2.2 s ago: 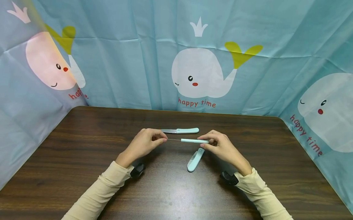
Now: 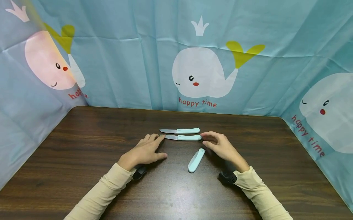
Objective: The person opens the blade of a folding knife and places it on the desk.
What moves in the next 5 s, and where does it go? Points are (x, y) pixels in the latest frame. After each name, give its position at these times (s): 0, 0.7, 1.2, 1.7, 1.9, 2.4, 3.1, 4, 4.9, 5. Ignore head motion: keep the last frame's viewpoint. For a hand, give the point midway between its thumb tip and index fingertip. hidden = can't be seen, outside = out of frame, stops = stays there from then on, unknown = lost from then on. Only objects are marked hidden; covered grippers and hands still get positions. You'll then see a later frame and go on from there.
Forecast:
mint green folding knife: (196, 160) (196, 160) (196, 160) (195, 160) (193, 161) (193, 160) (192, 157) (191, 148) (193, 151) (193, 151)
left hand: (162, 145) (171, 147) (179, 154) (182, 162) (182, 164) (180, 170) (180, 165) (179, 157) (179, 161) (179, 160)
right hand: (199, 140) (203, 145) (201, 152) (196, 155) (195, 157) (195, 156) (194, 150) (192, 143) (192, 147) (193, 147)

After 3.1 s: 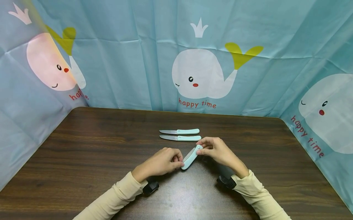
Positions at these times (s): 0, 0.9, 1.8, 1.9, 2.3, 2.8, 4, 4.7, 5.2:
mint green folding knife: (191, 157) (190, 148) (192, 151) (193, 151) (192, 151) (190, 150) (195, 149) (191, 136) (190, 133)
left hand: (179, 166) (179, 157) (179, 161) (179, 160) (182, 158) (181, 157) (176, 156) (174, 146) (176, 148)
right hand: (194, 150) (191, 143) (192, 148) (193, 148) (192, 146) (189, 147) (193, 154) (187, 148) (188, 145)

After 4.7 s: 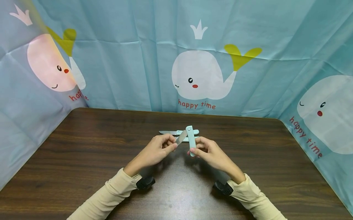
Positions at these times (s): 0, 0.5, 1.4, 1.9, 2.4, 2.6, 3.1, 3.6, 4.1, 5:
mint green folding knife: (191, 136) (190, 134) (189, 134) (188, 134) (189, 143) (189, 149) (188, 157) (188, 151) (186, 151) (185, 152)
left hand: (174, 147) (176, 148) (168, 150) (168, 150) (167, 155) (165, 158) (164, 161) (164, 156) (163, 154) (161, 154)
right hand: (187, 149) (187, 146) (192, 145) (192, 142) (195, 150) (196, 154) (197, 160) (196, 153) (196, 155) (196, 152)

